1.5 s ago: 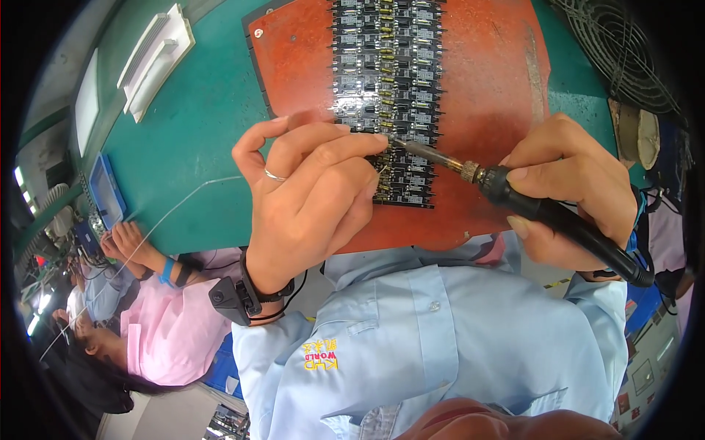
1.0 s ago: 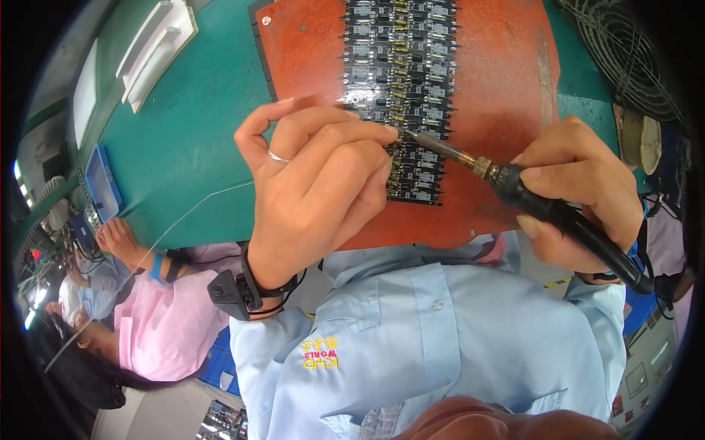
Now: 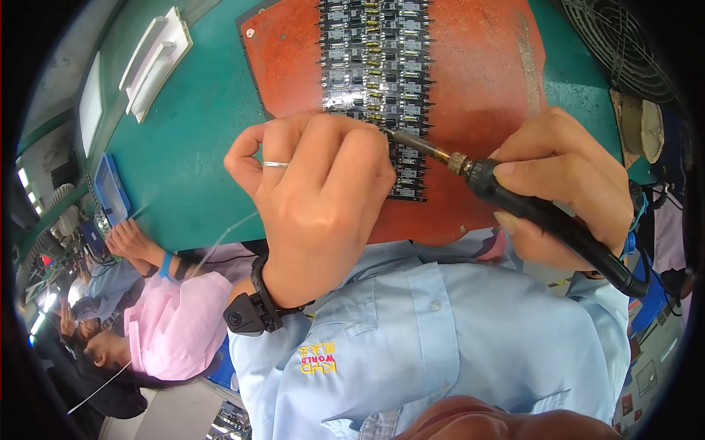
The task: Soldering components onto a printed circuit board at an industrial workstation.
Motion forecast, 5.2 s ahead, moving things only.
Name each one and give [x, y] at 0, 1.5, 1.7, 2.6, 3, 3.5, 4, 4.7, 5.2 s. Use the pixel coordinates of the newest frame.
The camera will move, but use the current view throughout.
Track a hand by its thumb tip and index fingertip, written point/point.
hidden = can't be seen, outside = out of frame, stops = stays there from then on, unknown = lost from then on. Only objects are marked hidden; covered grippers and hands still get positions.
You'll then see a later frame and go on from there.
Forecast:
black-handled soldering iron: [509, 194] [526, 169] [527, 169] [532, 170] [511, 171] [520, 173] [532, 175] [560, 189] [521, 198]
thin silver solder wire: [229, 229] [214, 205] [215, 204] [220, 210] [217, 207] [217, 205] [219, 210] [224, 229] [228, 222]
black circuit board panel: [374, 84] [374, 84] [374, 84] [374, 84] [374, 84] [374, 84] [374, 84] [386, 129] [381, 131]
left hand: [359, 153]/[368, 144] [352, 147]/[348, 133] [351, 141]/[351, 127] [357, 144]/[358, 143] [356, 138]/[358, 140] [357, 130]/[361, 131] [358, 129]/[364, 127] [366, 170]/[369, 169] [346, 161]/[341, 153]
right hand: [508, 214]/[511, 170] [528, 202]/[526, 147] unknown

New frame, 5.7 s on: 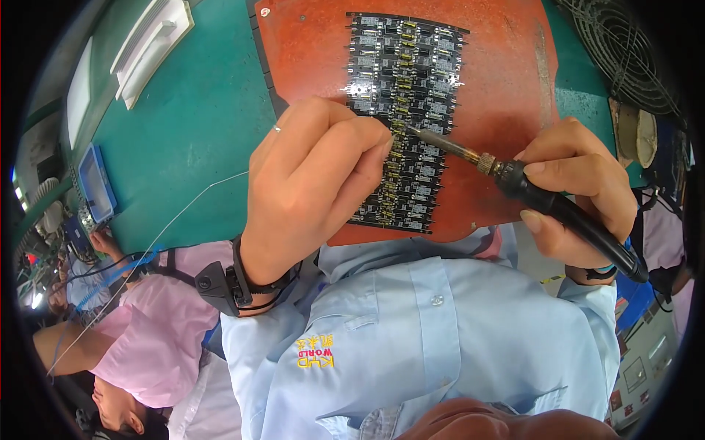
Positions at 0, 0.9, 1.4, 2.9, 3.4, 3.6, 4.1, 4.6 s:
black-handled soldering iron: [527, 190] [525, 194] [523, 193] [547, 177] [534, 170] stops
thin silver solder wire: [213, 185] [207, 143] [209, 169] [224, 186] [213, 159] [208, 149] [218, 175] [222, 180]
left hand: [372, 151]/[374, 135] [362, 156]/[373, 159] [368, 151]/[373, 154] [370, 138]/[379, 134] [371, 129]/[381, 124] [373, 126]/[386, 121] [366, 126]/[375, 127] [379, 121]/[390, 116]
right hand: [526, 223]/[535, 173] [522, 224]/[535, 175] [517, 227]/[531, 175] [546, 213]/[556, 160] [530, 201]/[542, 153] [535, 199]/[544, 154] [536, 198]/[547, 154] [531, 209]/[544, 156]

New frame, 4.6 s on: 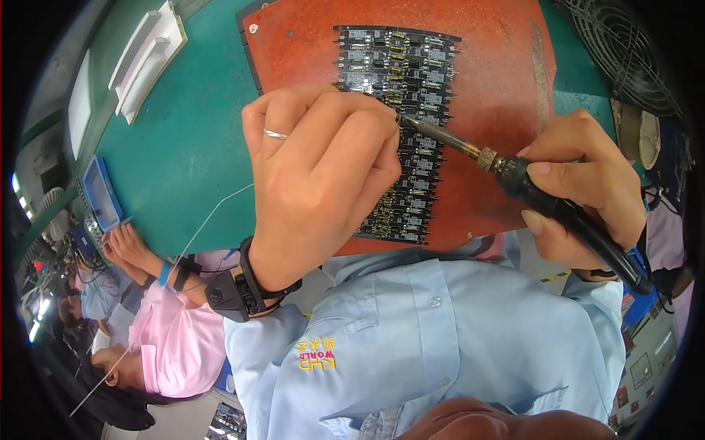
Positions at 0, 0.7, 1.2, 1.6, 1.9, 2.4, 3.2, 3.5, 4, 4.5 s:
black-handled soldering iron: [529, 188] [518, 189] [561, 176] [544, 185] [533, 181] [527, 186] [542, 172] [534, 161] [535, 156] [548, 158]
thin silver solder wire: [222, 200] [220, 191] [211, 211] [224, 216] [217, 227] [219, 250] [228, 201] [229, 195] [216, 169] [212, 154]
left hand: [373, 135]/[382, 130] [358, 136]/[356, 136] [350, 127]/[344, 122] [352, 136]/[355, 131] [346, 140]/[335, 138] [336, 143]/[328, 141] [364, 130]/[372, 128] [363, 124]/[374, 124] [361, 124]/[367, 123] [356, 119]/[367, 114]
right hand: [525, 221]/[537, 169] [523, 210]/[528, 170] [564, 205]/[573, 154] [537, 214]/[548, 164] [531, 214]/[540, 160] [531, 212]/[534, 167] [543, 207]/[548, 149] [541, 193]/[542, 141] [548, 183]/[542, 134] [560, 182]/[558, 137]

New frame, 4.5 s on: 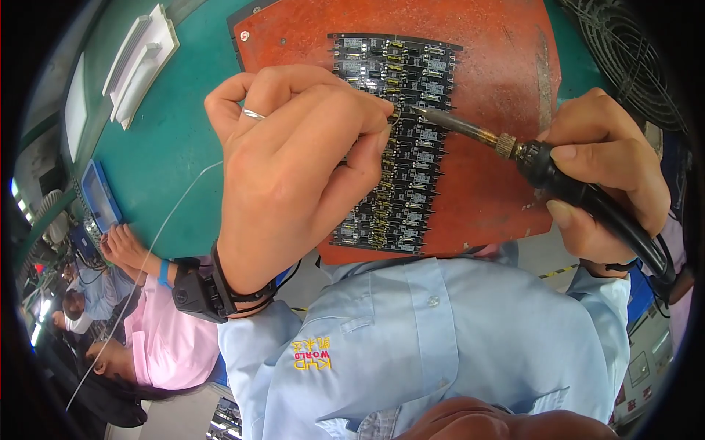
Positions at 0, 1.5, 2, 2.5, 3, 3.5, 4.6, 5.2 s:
black-handled soldering iron: [549, 176] [535, 177] [545, 184] [631, 229] [638, 222] [599, 200] [536, 219] [536, 215]
thin silver solder wire: [205, 170] [202, 163] [206, 180] [198, 215] [217, 175] [219, 207] [245, 220] [249, 216]
black circuit board panel: [389, 145] [389, 145] [389, 145] [389, 145] [385, 146] [393, 192] [409, 181] [413, 180]
left hand: [352, 131]/[362, 127] [356, 129]/[366, 126] [356, 126]/[363, 126] [354, 122]/[351, 124] [339, 59]/[333, 56] [358, 106]/[348, 101] [385, 162]/[389, 164] [390, 158]/[394, 160]
right hand: [559, 199]/[561, 158] [548, 200]/[542, 154] [551, 210]/[556, 165] [622, 245]/[639, 217] [635, 223]/[646, 212] [598, 237]/[618, 189] [529, 255]/[550, 202] [530, 256]/[550, 201]

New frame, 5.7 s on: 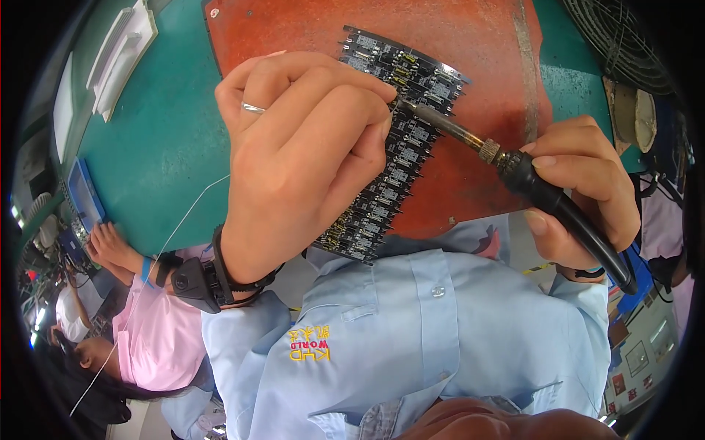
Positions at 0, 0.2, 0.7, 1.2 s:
left hand: [359, 121]/[365, 121] [360, 121]/[366, 121] [363, 118]/[369, 117] [369, 110]/[380, 109]
right hand: [526, 227]/[546, 163] [526, 228]/[548, 167] [527, 246]/[557, 181] [517, 238]/[547, 176]

